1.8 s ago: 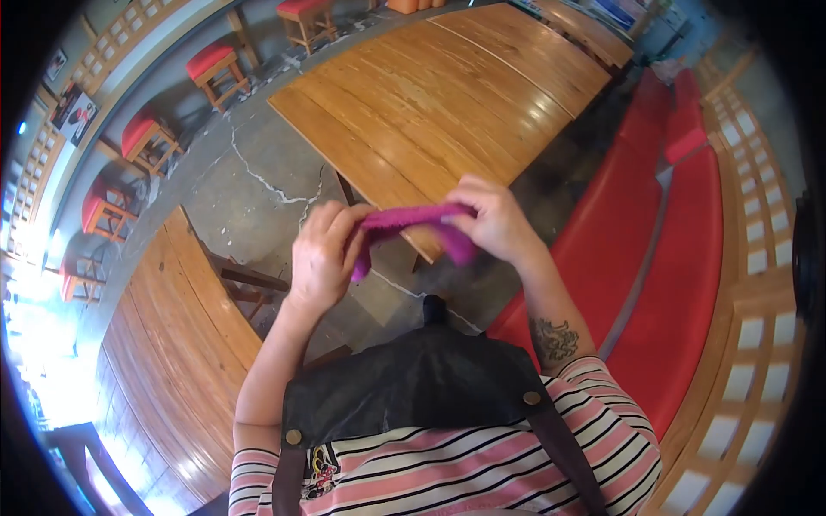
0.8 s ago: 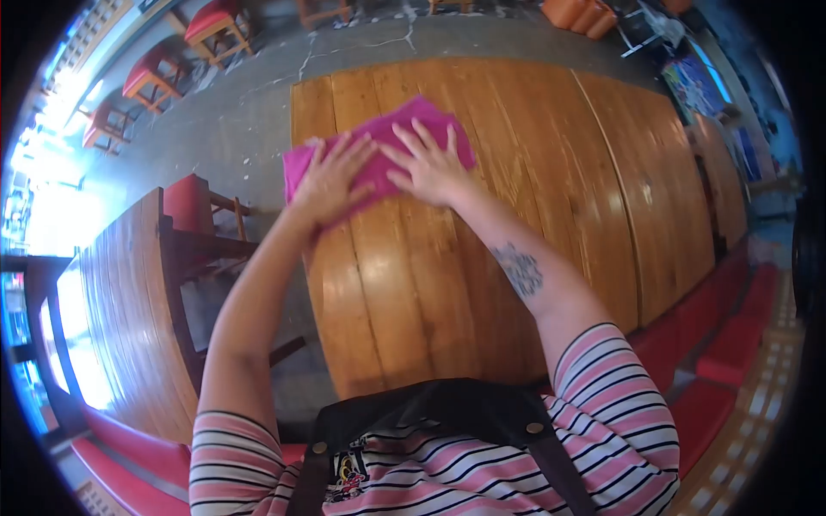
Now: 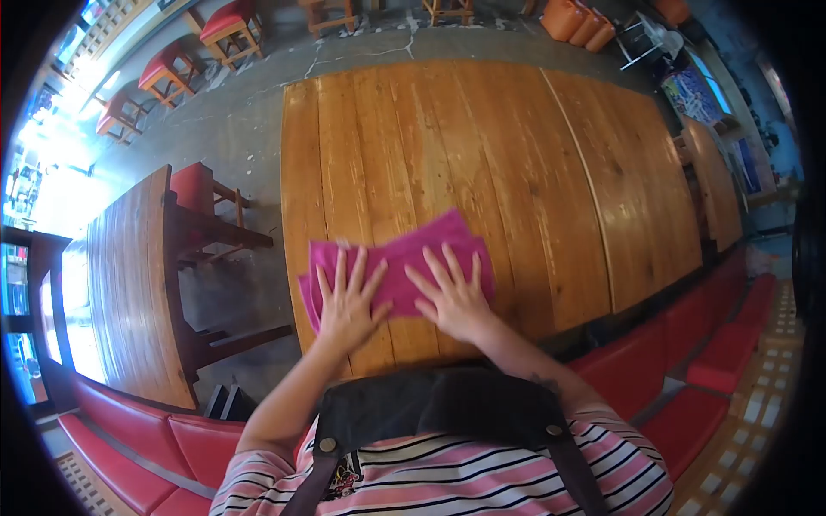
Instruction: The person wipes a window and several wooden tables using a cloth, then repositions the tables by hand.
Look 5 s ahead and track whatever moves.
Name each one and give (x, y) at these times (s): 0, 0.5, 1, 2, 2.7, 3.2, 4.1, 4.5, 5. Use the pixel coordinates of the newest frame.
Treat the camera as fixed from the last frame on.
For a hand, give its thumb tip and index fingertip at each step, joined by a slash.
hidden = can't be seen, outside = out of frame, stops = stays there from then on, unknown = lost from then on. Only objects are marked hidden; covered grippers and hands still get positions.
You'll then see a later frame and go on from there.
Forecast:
magenta cleaning cloth: (395, 275) (402, 320) (417, 322) (468, 89) (553, 282) (501, 74) (570, 269) (574, 294) (575, 303)
left hand: (390, 303)/(383, 262) (390, 354)/(363, 314) (395, 354)/(355, 311) (465, 105)/(455, 79) (545, 322)/(553, 277) (509, 88)/(492, 63) (575, 321)/(575, 261) (563, 313)/(578, 290) (561, 321)/(578, 298)
right hand: (416, 302)/(410, 267) (425, 349)/(412, 318) (456, 349)/(443, 319) (483, 103)/(478, 82) (568, 305)/(569, 273) (509, 82)/(508, 63) (573, 281)/(580, 250) (579, 318)/(587, 284) (588, 309)/(592, 289)

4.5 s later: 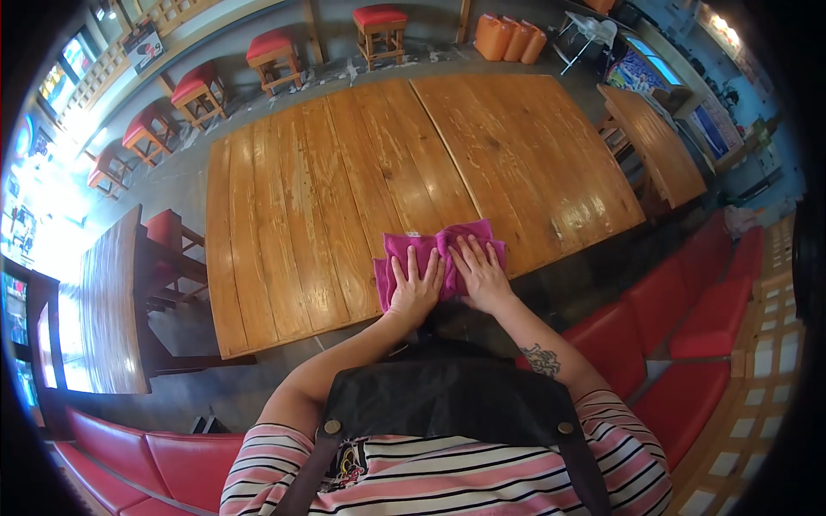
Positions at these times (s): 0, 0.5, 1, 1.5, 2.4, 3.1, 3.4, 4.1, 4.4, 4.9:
magenta cleaning cloth: (440, 263) (441, 270) (510, 212) (513, 215) (483, 97) (584, 188) (554, 114) (561, 110) (601, 186) (597, 209)
left hand: (435, 285)/(443, 257) (432, 292)/(443, 265) (469, 222)/(475, 201) (516, 240)/(515, 206) (488, 115)/(479, 96) (590, 213)/(582, 180) (560, 128)/(550, 106) (575, 125)/(565, 105) (614, 215)/(608, 178) (599, 235)/(607, 216)
right hand: (457, 289)/(453, 251) (461, 276)/(455, 253) (555, 220)/(538, 197) (528, 226)/(524, 197) (499, 109)/(493, 93) (596, 204)/(593, 179) (566, 124)/(560, 106) (570, 115)/(566, 100) (612, 197)/(611, 176) (607, 208)/(614, 187)

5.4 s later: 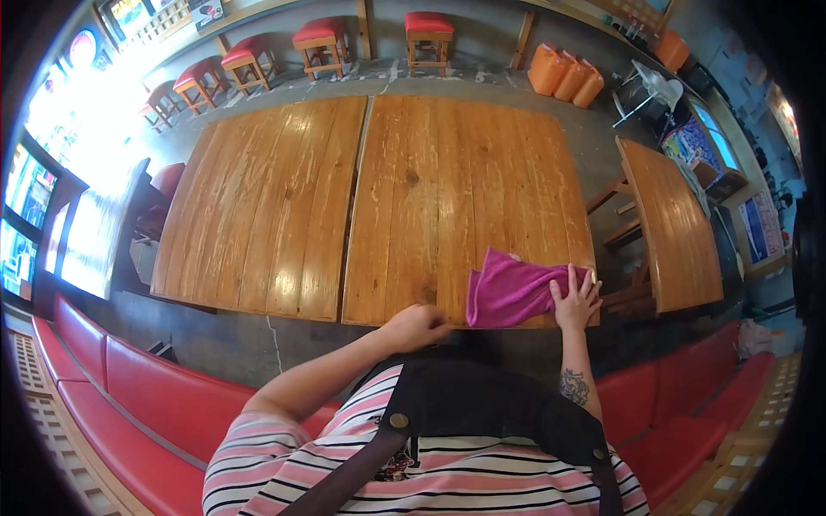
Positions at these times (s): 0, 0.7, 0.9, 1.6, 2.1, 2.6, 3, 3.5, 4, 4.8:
magenta cleaning cloth: (519, 292) (539, 259) (540, 259) (540, 261) (539, 261) (521, 272) (553, 286) (669, 313) (681, 283) (685, 273)
wooden plank table with dark knot: (465, 204) (464, 205) (462, 206) (461, 205) (463, 206) (484, 194) stops
left hand: (450, 337)/(445, 325) (390, 308)/(393, 307) (389, 312)/(402, 321) (394, 311)/(407, 315) (439, 308)/(434, 315) (532, 279)/(531, 244) (483, 291)/(482, 280) (635, 307)/(638, 296) (684, 298)/(687, 273) (693, 296)/(697, 282)
right hand: (551, 283)/(573, 265) (570, 239)/(594, 237) (571, 238)/(594, 236) (573, 245)/(594, 241) (573, 246)/(595, 242) (529, 261)/(533, 258) (590, 264)/(593, 263) (700, 292)/(702, 292) (674, 279)/(683, 266) (707, 203)/(713, 199)

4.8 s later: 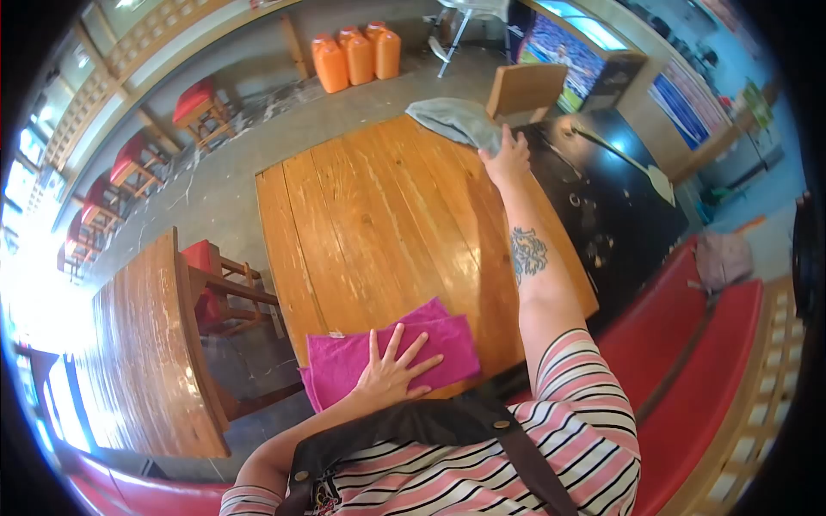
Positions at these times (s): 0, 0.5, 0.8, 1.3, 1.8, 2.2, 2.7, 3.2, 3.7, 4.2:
magenta cleaning cloth: (390, 357) (395, 351) (392, 353) (361, 276) (333, 160) (389, 270) (487, 250) (446, 123) (509, 281) (404, 380)
gray rag: (458, 123) (590, 175) (601, 229) (603, 239) stops
left hand: (429, 390)/(441, 357) (436, 379)/(442, 344) (427, 384)/(427, 345) (362, 298)/(347, 260) (331, 172)/(318, 150) (401, 298)/(380, 265) (491, 286)/(481, 239) (456, 132)/(441, 108) (520, 315)/(513, 275) (417, 406)/(396, 375)
right hand: (484, 152)/(499, 137) (644, 170)/(645, 170) (578, 250)/(586, 240) (384, 277)/(372, 245) (343, 157)/(338, 138) (409, 263)/(396, 235) (508, 257)/(498, 226) (461, 124)/(456, 106) (529, 286)/(528, 255) (433, 391)/(415, 359)

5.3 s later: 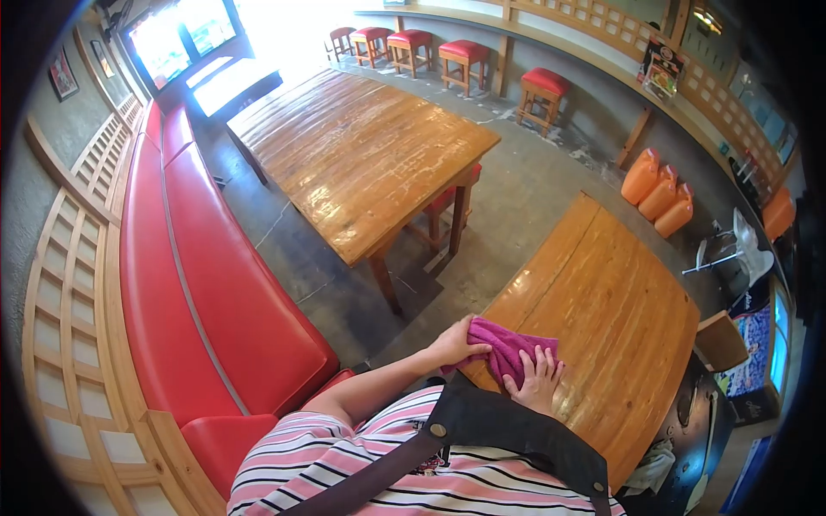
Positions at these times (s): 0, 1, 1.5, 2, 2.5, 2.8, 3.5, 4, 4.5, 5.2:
magenta cleaning cloth: (508, 350) (490, 338) (403, 263) (395, 228) (401, 231) (384, 223) (397, 234) (398, 229) (397, 227) (402, 253)
left hand: (491, 350)/(471, 314) (462, 343)/(448, 334) (392, 250)/(392, 239) (300, 191)/(291, 198) (264, 159)/(270, 165) (263, 156)/(274, 162) (262, 157)/(273, 165) (262, 161)/(270, 170) (262, 160)/(262, 170) (290, 178)/(267, 183)
right hand: (506, 379)/(524, 352) (489, 352)/(492, 336) (426, 269)/(429, 267) (420, 203)/(425, 210) (420, 217)/(411, 221) (378, 229)/(380, 238) (388, 239)/(395, 248) (388, 234)/(397, 244) (388, 231)/(396, 241) (402, 267)/(403, 278)

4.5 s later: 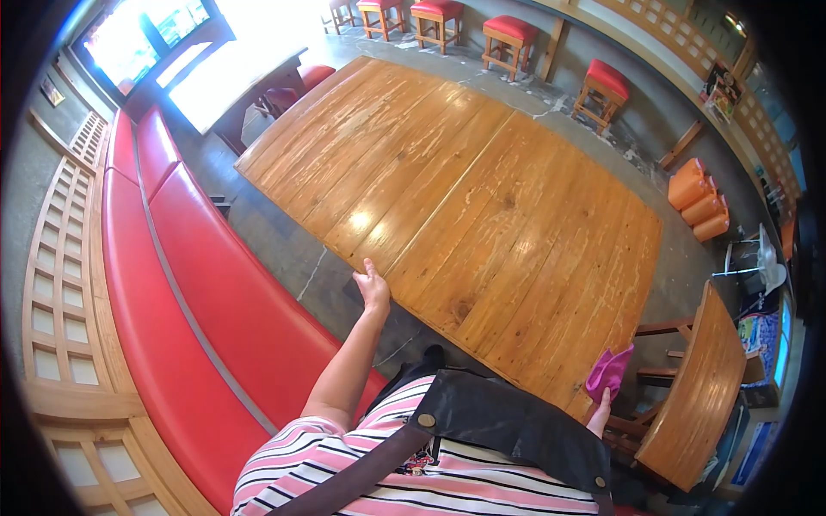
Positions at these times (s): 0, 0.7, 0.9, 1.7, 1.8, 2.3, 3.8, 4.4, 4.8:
magenta cleaning cloth: (608, 372) (595, 383) (608, 410) (659, 428) (671, 443) (666, 445) (698, 386) (712, 322) (725, 277)
left hand: (365, 257)/(358, 264) (453, 310)/(406, 317) (484, 332)/(437, 341) (571, 343)/(573, 328) (622, 369)/(633, 350) (614, 430)/(612, 420) (622, 313)/(617, 313) (650, 282)/(644, 280) (693, 253)/(685, 257)
right hand: (610, 388)/(600, 381) (603, 403)/(593, 404) (617, 417)/(611, 414) (664, 437)/(662, 423) (680, 449)/(682, 432) (661, 443)/(679, 433) (692, 378)/(705, 372) (710, 315)/(717, 314) (731, 275)/(727, 278)

